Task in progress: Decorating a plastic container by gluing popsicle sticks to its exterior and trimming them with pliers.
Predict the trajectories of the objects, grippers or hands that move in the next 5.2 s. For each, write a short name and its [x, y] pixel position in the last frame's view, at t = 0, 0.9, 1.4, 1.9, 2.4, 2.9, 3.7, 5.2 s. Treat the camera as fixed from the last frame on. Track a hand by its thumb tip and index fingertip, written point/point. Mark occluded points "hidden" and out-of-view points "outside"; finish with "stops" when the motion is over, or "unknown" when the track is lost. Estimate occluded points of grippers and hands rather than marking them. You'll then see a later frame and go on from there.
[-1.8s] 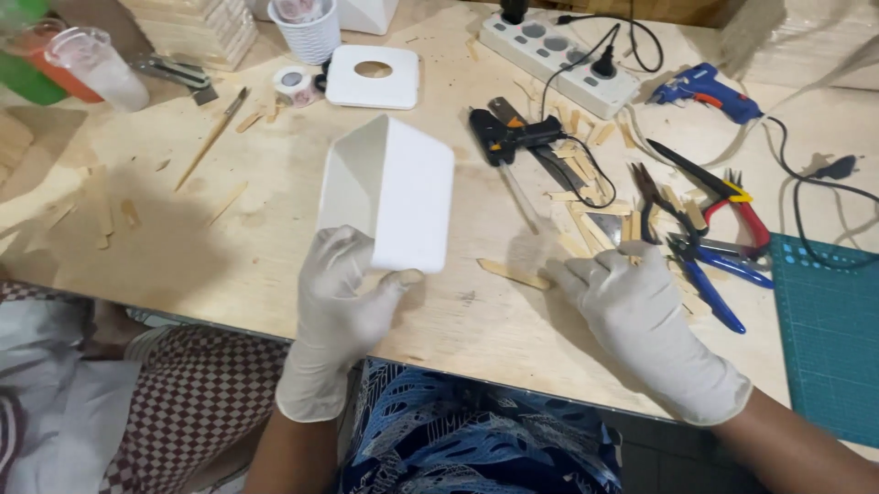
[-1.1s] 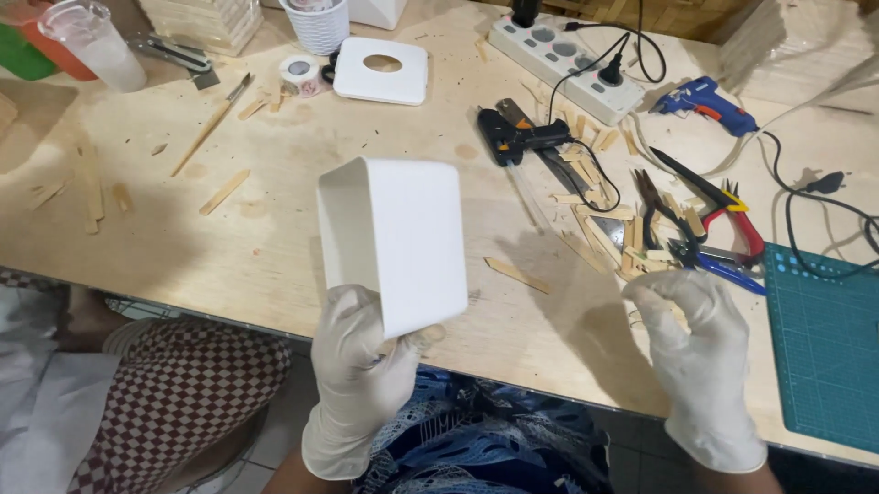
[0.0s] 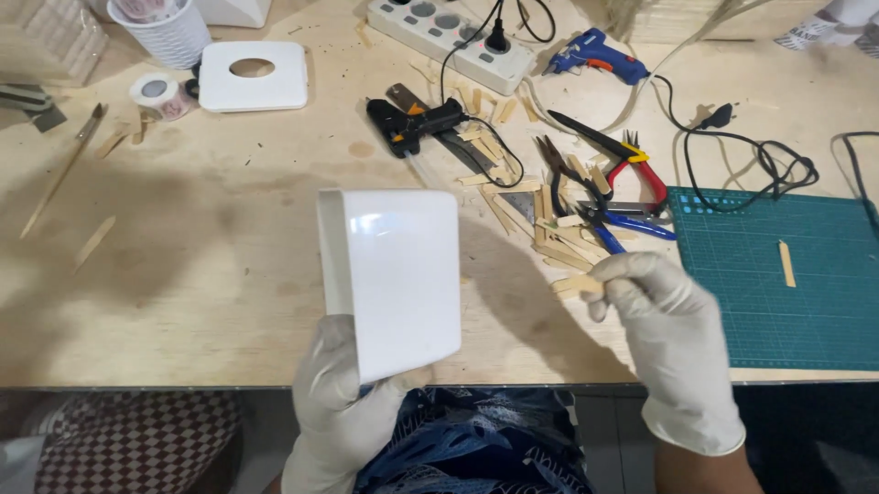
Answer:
white plastic container: [391, 281] [392, 281] [377, 289] [374, 299] [345, 288] [255, 283] [326, 291] [332, 281]
notched popsicle stick: [577, 285] [429, 359] [409, 363] [404, 374] [479, 341] [512, 285] [474, 323] hidden
left hand: [427, 359]/[410, 340] [432, 356]/[419, 364] [397, 361]/[387, 343] [399, 383]/[397, 351] [379, 376]/[360, 359] [311, 365]/[293, 352] [381, 368]/[349, 360] [361, 374]/[330, 364]
right hand: [602, 282]/[597, 272] [465, 356]/[491, 322] [448, 336]/[457, 322] [443, 368]/[450, 353] [504, 363]/[500, 335] [531, 295]/[537, 279] [494, 330]/[481, 318] [457, 320]/[458, 300]

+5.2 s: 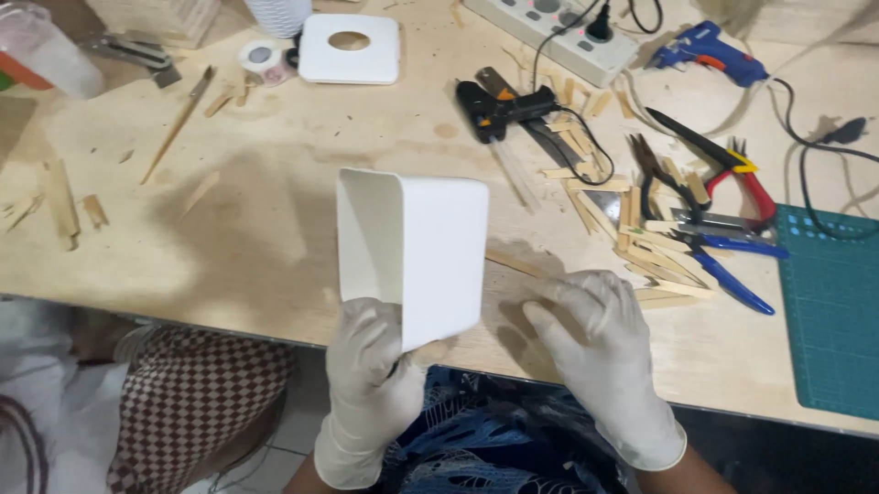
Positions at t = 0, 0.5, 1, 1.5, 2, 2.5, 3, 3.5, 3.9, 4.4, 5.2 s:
white plastic container: [413, 255] [433, 267] [435, 268] [433, 272] [449, 278] [445, 279] [444, 280] [439, 277] [449, 279] [456, 275] [442, 242]
left hand: [430, 349]/[404, 336] [474, 351]/[452, 353] [472, 365]/[461, 359] [479, 369]/[461, 371] [473, 356]/[464, 370] [480, 371]/[461, 379] [477, 391]/[449, 381] [480, 379]/[449, 385] [492, 383]/[459, 379] [500, 366]/[483, 365] [482, 323]/[469, 326]
right hand: [531, 311]/[534, 291] [476, 337]/[492, 329] [485, 346]/[486, 340] [481, 353]/[497, 350] [492, 354]/[506, 352] [496, 347]/[508, 353] [500, 367]/[501, 352] [499, 356]/[510, 358] [502, 362]/[513, 350] [509, 339]/[522, 358] [528, 296]/[545, 293]

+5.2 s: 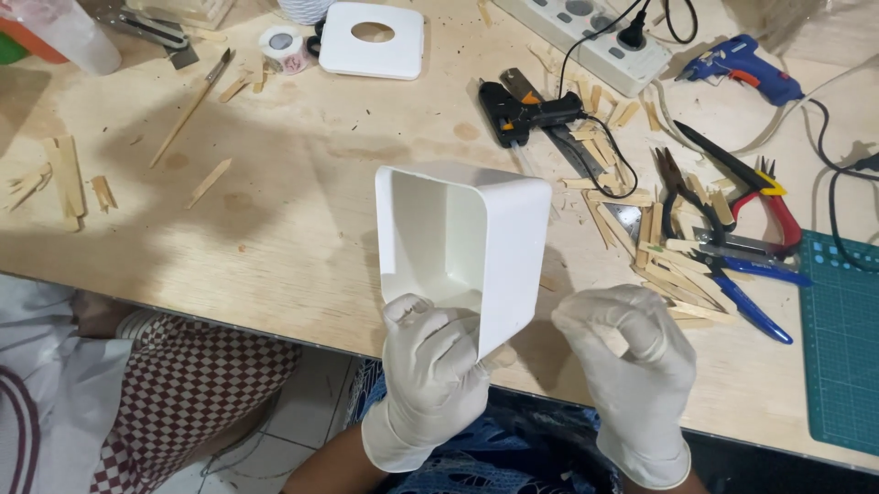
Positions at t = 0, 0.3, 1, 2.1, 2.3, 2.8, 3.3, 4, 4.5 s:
white plastic container: [463, 250] [439, 231] [402, 153] [403, 162] stops
notched popsicle stick: hidden hidden hidden [537, 334] [519, 333] [505, 310] [507, 302] [526, 324] [521, 315]
pointed popsicle stick: [539, 276] [539, 276] [539, 276] [527, 325] [525, 332] [510, 307] [512, 296] [531, 321] [526, 312]
blue-handled cutting pliers: [739, 280] [739, 280] [739, 280] [739, 280] [739, 280] [740, 277] [710, 292] [589, 339] [581, 340]
left hand: [506, 342]/[490, 341] [483, 297]/[486, 299] [462, 248]/[455, 181] [490, 346]/[511, 346] [505, 342]/[509, 337] [488, 338]/[509, 340] [487, 327]/[530, 304] [516, 329]/[535, 337] [520, 321]/[529, 327]
right hand: [551, 313]/[571, 312] [551, 335]/[556, 323] [613, 323]/[613, 307] [537, 341]/[553, 319] [640, 301]/[660, 278] [731, 301]/[766, 257] [707, 318]/[742, 270] [603, 359]/[579, 339] [584, 364]/[574, 321]

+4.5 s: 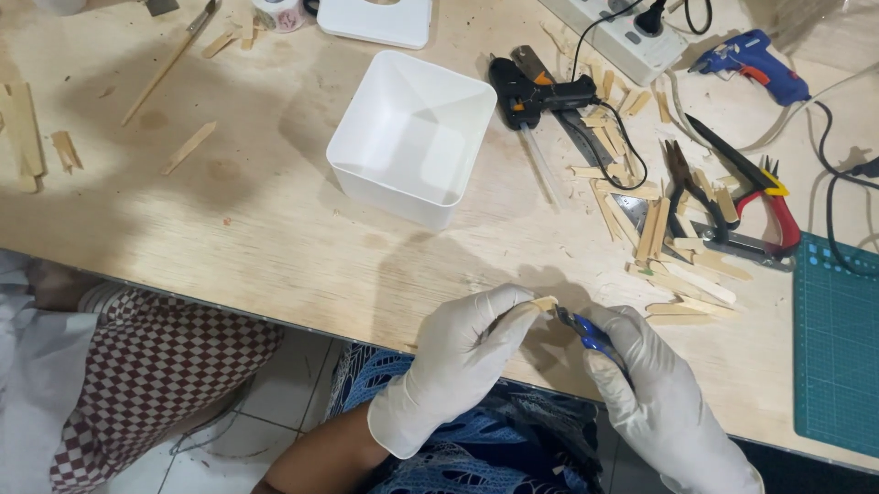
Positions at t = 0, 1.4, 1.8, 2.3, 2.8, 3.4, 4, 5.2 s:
left hand: [534, 312]/[541, 319] [536, 315]/[551, 300] [536, 317]/[549, 307] [536, 318]/[549, 314] [536, 321]/[547, 308] [540, 327]/[549, 321] [533, 320]/[543, 302] [534, 322]/[543, 312]
right hand: [593, 358]/[582, 313] [587, 352]/[581, 313] [582, 354]/[584, 317] [577, 351]/[580, 320] [577, 351]/[582, 327] [579, 351]/[586, 326] [589, 365]/[593, 317] [581, 354]/[593, 341]

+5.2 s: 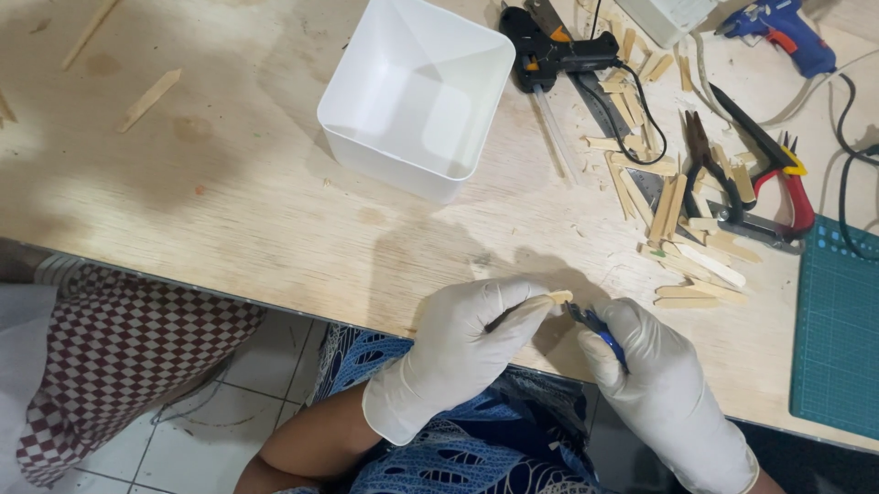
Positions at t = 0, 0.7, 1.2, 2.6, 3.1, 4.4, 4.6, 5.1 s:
notched popsicle stick: [548, 299] [552, 301] [554, 304] [553, 306] [553, 305] [630, 265] [640, 260] [608, 260]
pointed popsicle stick: [554, 298] [557, 299] [560, 303] [559, 305] [558, 303] [632, 259] [643, 252] [614, 250]
blue-handled cutting pliers: [600, 331] [596, 331] [599, 334] [602, 335] [596, 330] [635, 312] [681, 298] [632, 336]
left hand: [547, 308]/[556, 296] [549, 310]/[558, 297] [550, 311]/[563, 298] [548, 309]/[556, 299] [547, 301]/[572, 289] [629, 334]/[624, 227] [640, 302]/[629, 231] [603, 273]/[596, 280]
right hand: [587, 337]/[598, 323] [585, 343]/[587, 303] [603, 355]/[597, 307] [592, 342]/[596, 309] [583, 335]/[592, 312] [595, 321]/[594, 328] [636, 296]/[630, 312] [660, 335]/[625, 338]

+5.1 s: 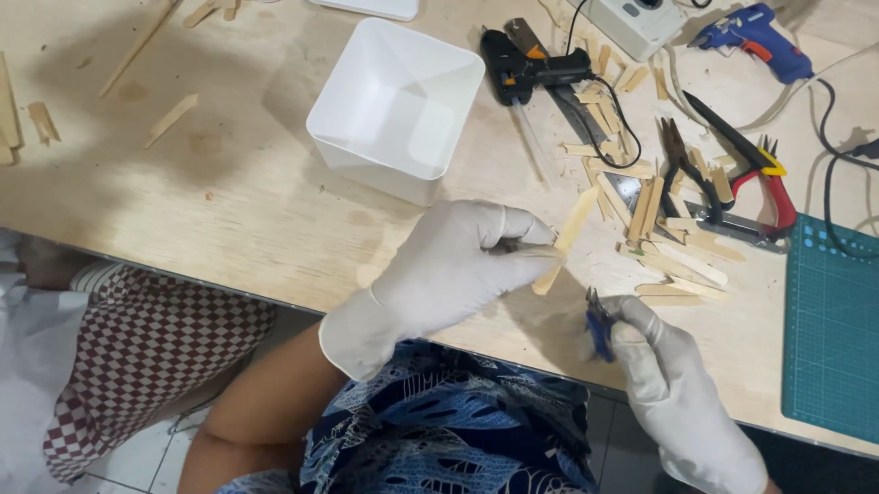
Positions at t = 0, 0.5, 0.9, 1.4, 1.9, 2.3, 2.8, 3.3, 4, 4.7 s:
notched popsicle stick: [562, 248] [592, 226] [562, 198] [566, 205] [565, 212] [561, 208] [560, 212] [558, 213] [553, 202] [560, 216]
pointed popsicle stick: [567, 239] [600, 218] [567, 188] [570, 196] [569, 201] [566, 196] [564, 201] [561, 201] [555, 193] [564, 205]
blue-handled cutting pliers: [600, 327] [611, 288] [598, 260] [600, 266] [605, 268] [599, 265] [597, 268] [619, 281] [615, 263] [598, 270]
left hand: [557, 260]/[553, 268] [576, 237]/[577, 238] [554, 210]/[556, 216] [548, 223]/[535, 223] [553, 224]/[557, 225] [549, 220]/[542, 231] [547, 226]/[533, 232] [551, 222]/[565, 217] [549, 210]/[552, 216] [555, 222]/[571, 214]
right hand: [624, 323]/[596, 331] [625, 302]/[592, 274] [604, 269]/[582, 247] [597, 279]/[574, 256] [606, 281]/[589, 252] [595, 278]/[578, 257] [604, 279]/[575, 255] [617, 297]/[622, 277] [640, 262]/[607, 270] [614, 281]/[594, 273]

